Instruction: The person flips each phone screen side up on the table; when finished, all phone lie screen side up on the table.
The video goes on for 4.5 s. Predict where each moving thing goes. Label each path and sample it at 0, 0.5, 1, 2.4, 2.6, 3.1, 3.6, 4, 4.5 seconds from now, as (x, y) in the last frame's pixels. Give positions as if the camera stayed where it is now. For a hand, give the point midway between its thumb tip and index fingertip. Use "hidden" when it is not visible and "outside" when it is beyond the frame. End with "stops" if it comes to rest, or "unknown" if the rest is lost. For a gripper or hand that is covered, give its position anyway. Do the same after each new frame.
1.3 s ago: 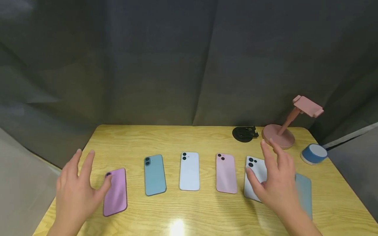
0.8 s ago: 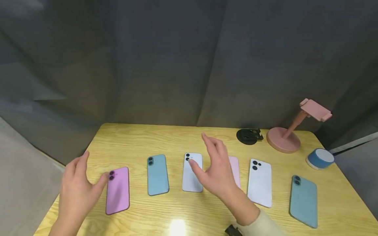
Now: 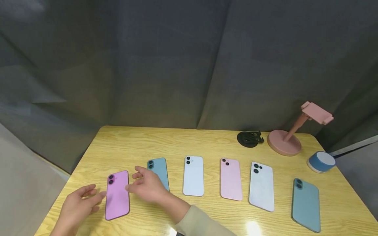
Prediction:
left hand: (108, 186) (115, 189) (113, 191) (115, 193) (116, 192) (115, 187) (115, 184) (118, 185) (120, 187)
right hand: (138, 175) (133, 185) (135, 185) (136, 190) (136, 190) (132, 186) (127, 186) (123, 184) (118, 182)

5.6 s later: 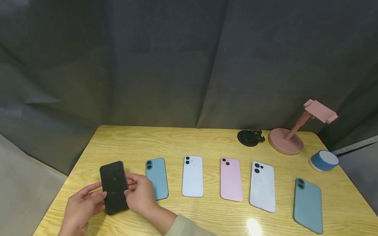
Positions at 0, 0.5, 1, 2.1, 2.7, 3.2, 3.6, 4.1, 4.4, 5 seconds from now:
left hand: (112, 187) (114, 187) (114, 190) (131, 180) (148, 174) (150, 174) (151, 173) (150, 175) (154, 173) (150, 173)
right hand: (132, 181) (136, 184) (136, 187) (145, 180) (169, 167) (171, 168) (173, 166) (173, 168) (168, 171) (169, 173)

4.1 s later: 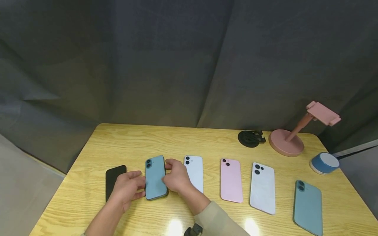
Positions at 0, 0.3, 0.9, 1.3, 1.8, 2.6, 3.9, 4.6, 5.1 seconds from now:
left hand: (149, 175) (153, 173) (149, 173) (150, 176) (149, 171) (157, 171) (150, 167) (151, 173) (150, 173)
right hand: (172, 168) (168, 171) (169, 173) (167, 171) (165, 169) (162, 163) (169, 165) (171, 171) (171, 172)

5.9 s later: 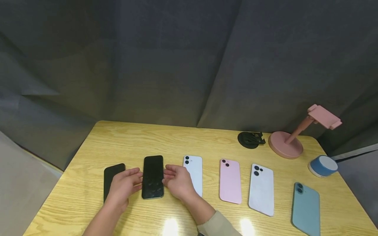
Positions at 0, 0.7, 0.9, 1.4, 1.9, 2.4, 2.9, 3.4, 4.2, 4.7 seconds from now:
left hand: (146, 171) (166, 167) (174, 165) (185, 165) (187, 167) (186, 166) (188, 168) (190, 166) (197, 166) (199, 168)
right hand: (170, 172) (186, 174) (200, 170) (213, 167) (211, 168) (208, 170) (208, 168) (206, 170) (201, 165) (203, 162)

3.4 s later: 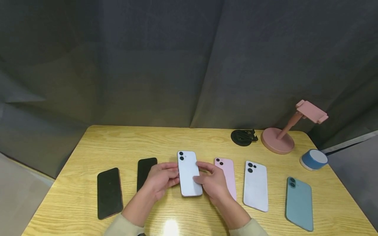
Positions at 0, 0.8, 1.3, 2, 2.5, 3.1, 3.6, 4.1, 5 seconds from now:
left hand: (185, 167) (192, 166) (193, 168) (186, 166) (185, 170) (183, 172) (182, 172) (182, 172) (211, 172)
right hand: (200, 169) (195, 165) (197, 162) (205, 165) (203, 169) (204, 172) (203, 172) (203, 172) (227, 175)

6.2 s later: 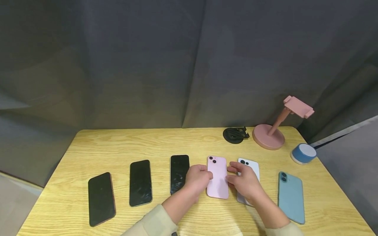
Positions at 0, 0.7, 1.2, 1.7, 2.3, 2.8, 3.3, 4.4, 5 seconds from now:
left hand: (214, 170) (210, 170) (214, 168) (218, 165) (223, 164) (216, 165) (213, 168) (209, 168) (207, 168)
right hand: (233, 169) (228, 170) (229, 171) (226, 165) (223, 163) (228, 163) (232, 168) (229, 170) (228, 171)

